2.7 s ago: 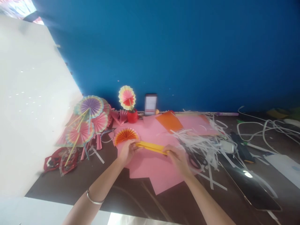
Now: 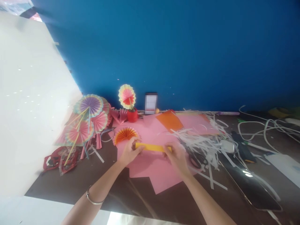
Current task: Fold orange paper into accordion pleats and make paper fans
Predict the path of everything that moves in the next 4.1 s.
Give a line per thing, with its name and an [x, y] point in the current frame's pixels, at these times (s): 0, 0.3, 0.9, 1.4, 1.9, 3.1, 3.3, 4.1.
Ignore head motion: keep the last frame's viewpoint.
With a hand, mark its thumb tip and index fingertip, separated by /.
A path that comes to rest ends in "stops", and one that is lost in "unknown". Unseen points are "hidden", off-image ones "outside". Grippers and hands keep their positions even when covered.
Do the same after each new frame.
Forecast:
yellow-orange pleated paper strip: [153, 148] [153, 147] [152, 147] [151, 143] stops
left hand: [144, 146]/[141, 141] [144, 145]/[142, 143] [145, 145]/[146, 146] [145, 143]/[145, 142] [148, 136]/[145, 136] [150, 140]/[148, 140] [149, 139]/[148, 138] [146, 138]/[147, 140]
right hand: [165, 145]/[165, 147] [164, 145]/[163, 146] [164, 145]/[161, 146] [162, 144]/[161, 148] [161, 145]/[161, 148] [154, 145]/[155, 151] stops

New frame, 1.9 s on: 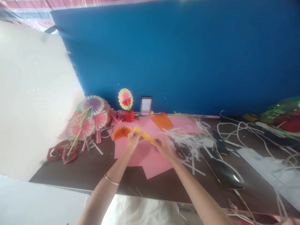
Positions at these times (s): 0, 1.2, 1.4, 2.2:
right hand: [153, 139]/[153, 142] [147, 139]/[148, 145] stops

